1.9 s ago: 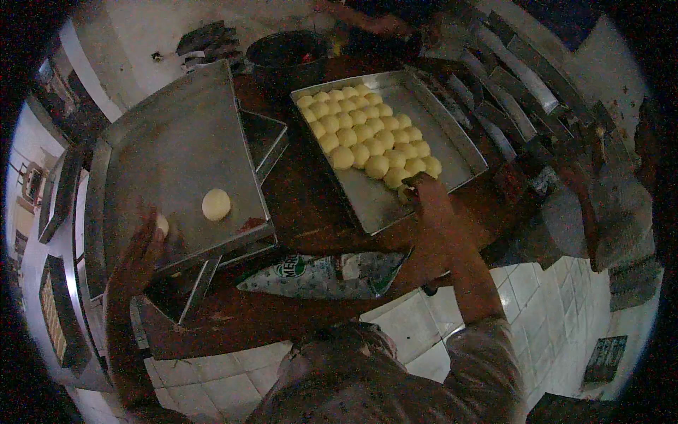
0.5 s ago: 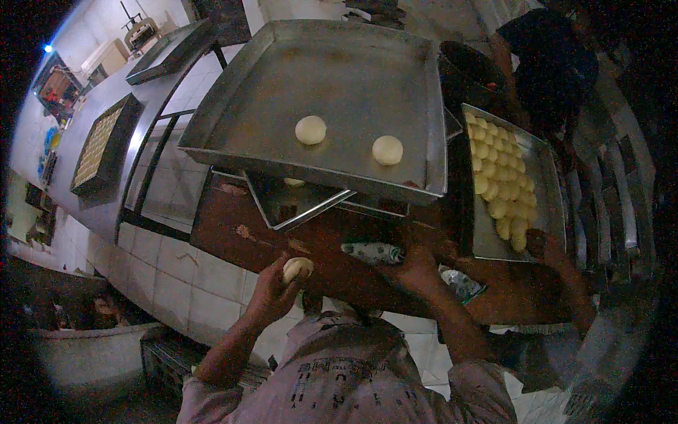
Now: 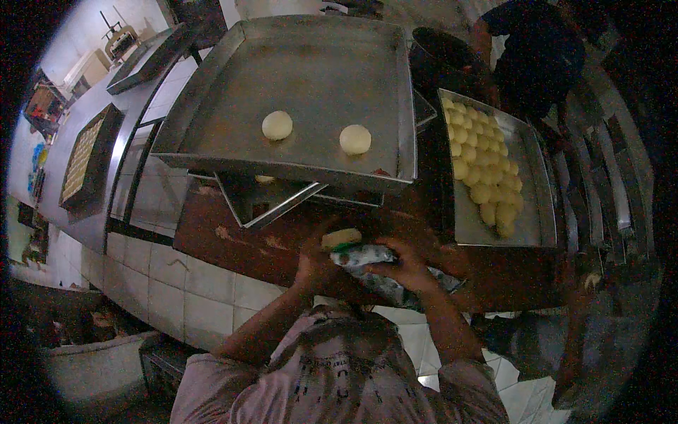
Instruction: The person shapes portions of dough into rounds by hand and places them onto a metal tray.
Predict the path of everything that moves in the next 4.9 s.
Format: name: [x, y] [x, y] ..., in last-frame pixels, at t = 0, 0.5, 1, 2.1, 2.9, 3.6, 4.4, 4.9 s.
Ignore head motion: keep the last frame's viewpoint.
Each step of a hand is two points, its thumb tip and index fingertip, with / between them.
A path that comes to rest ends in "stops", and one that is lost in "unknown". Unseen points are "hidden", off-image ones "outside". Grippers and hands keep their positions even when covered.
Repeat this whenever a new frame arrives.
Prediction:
green and white piping bag: [383, 270] [379, 259] [374, 257] [392, 267] stops
pale dough ball: [341, 238] [309, 242] [307, 244] [358, 255] [340, 270] [356, 254] [436, 229] [410, 208]
left hand: [342, 249]/[336, 233] [307, 253]/[306, 241] [297, 268]/[296, 242] [363, 261]/[361, 239] [345, 241]/[350, 255] [360, 239]/[381, 225] [421, 234]/[420, 217] [393, 214]/[387, 202]
right hand: [369, 270]/[374, 240] [364, 259]/[364, 234] [364, 261]/[361, 238] [367, 261]/[373, 242] [360, 268]/[358, 254] [417, 239]/[409, 208] [476, 229]/[482, 190] [433, 209]/[422, 174]

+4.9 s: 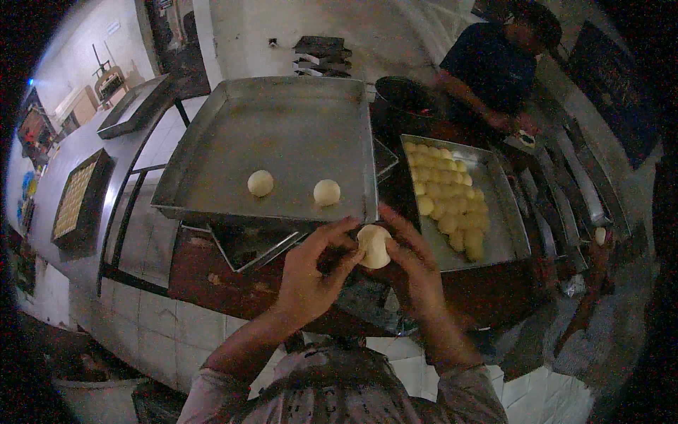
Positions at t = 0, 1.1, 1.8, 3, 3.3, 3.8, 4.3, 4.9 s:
green and white piping bag: [373, 301] [373, 301] [373, 301] [373, 301] [335, 288] [357, 290] [349, 292] [342, 290]
pale dough ball: [373, 246] [191, 162] [211, 184] [201, 181] stops
pale dough ball: hidden hidden [440, 232] [346, 305] [233, 304] [293, 287] [285, 281] [264, 278]
left hand: [357, 252]/[351, 243] [142, 203]/[149, 196] [204, 210]/[213, 192] [342, 322]/[342, 270] [237, 296]/[239, 288] [295, 289]/[292, 278] [284, 289]/[288, 281] [261, 306]/[258, 275]
right hand: [389, 244]/[380, 217] [199, 181]/[189, 142] [445, 232]/[444, 223] [367, 295]/[367, 272] [328, 300]/[336, 263] [345, 299]/[349, 266] [331, 295]/[333, 269] [328, 297]/[327, 268]

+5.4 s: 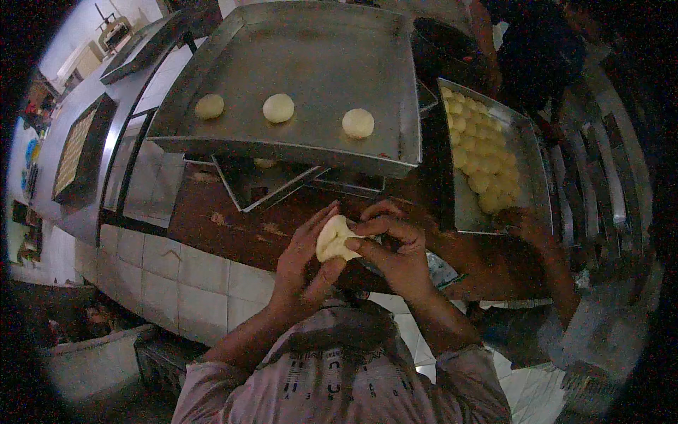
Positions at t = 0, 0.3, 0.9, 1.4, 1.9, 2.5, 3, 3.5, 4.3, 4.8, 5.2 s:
pale dough ball: [337, 241] [338, 245] [331, 250] [330, 257] [329, 262] [404, 255] [417, 218] [407, 207] [402, 200] [381, 149] [371, 73]
left hand: [335, 254]/[329, 215] [334, 221]/[343, 222] [324, 234]/[329, 232] [331, 239]/[341, 235] [335, 235]/[342, 238] [395, 247]/[403, 220] [398, 226]/[391, 205] [388, 216]/[381, 201] [391, 215]/[375, 189] [358, 140]/[354, 137] [308, 68]/[310, 66]
right hand: [348, 255]/[345, 227] [358, 266]/[349, 247] [352, 269]/[351, 254] [356, 266]/[355, 254] [350, 264]/[353, 252] [466, 207]/[426, 171] [452, 214]/[448, 162] [427, 212]/[440, 169] [426, 199]/[408, 166] [371, 163]/[400, 94] [371, 62]/[386, 37]

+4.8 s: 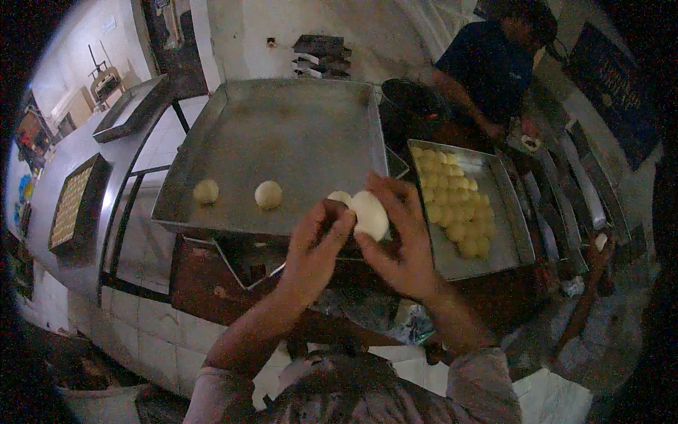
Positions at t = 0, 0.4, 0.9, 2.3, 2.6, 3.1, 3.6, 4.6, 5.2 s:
green and white piping bag: [379, 312] [379, 312] [379, 312] [379, 312] [389, 300] [395, 295] [395, 298] [444, 297] [444, 297]
pale dough ball: [369, 216] [352, 141] [353, 145] [357, 135] stops
pale dough ball: hidden hidden [500, 232] [483, 227] [294, 309] [320, 302] [348, 300] [329, 302] [362, 298]
left hand: [349, 212]/[344, 208] [298, 146]/[298, 143] [333, 167]/[348, 136] [351, 297]/[354, 272] [306, 315]/[297, 296] [322, 308]/[312, 294] [340, 296]/[343, 290] [330, 335]/[309, 290] [360, 276]/[362, 276]
right hand: [362, 230]/[380, 170] [350, 133]/[361, 107] [498, 244]/[497, 233] [491, 240]/[500, 211] [382, 294]/[381, 267] [381, 301]/[378, 276] [379, 298]/[374, 272] [358, 314]/[350, 270] [381, 315]/[373, 302]

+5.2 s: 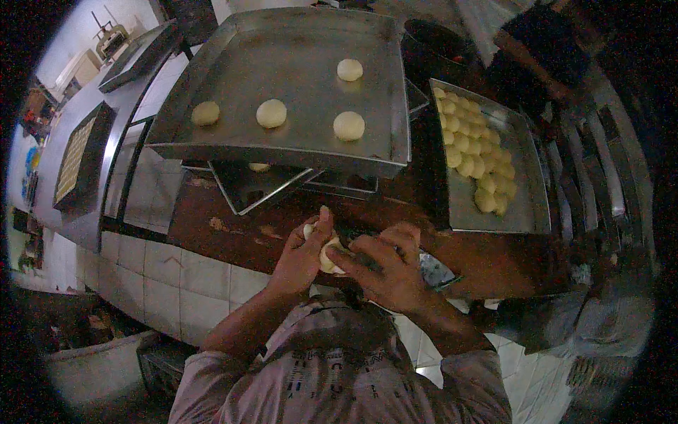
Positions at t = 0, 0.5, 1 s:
pale dough ball: [326, 250] [338, 258] [325, 263]
left hand: [325, 225]/[334, 227] [343, 246]/[342, 238] [332, 243]/[339, 239]
right hand: [347, 274]/[336, 257] [357, 258]/[357, 250] [350, 258]/[353, 253]

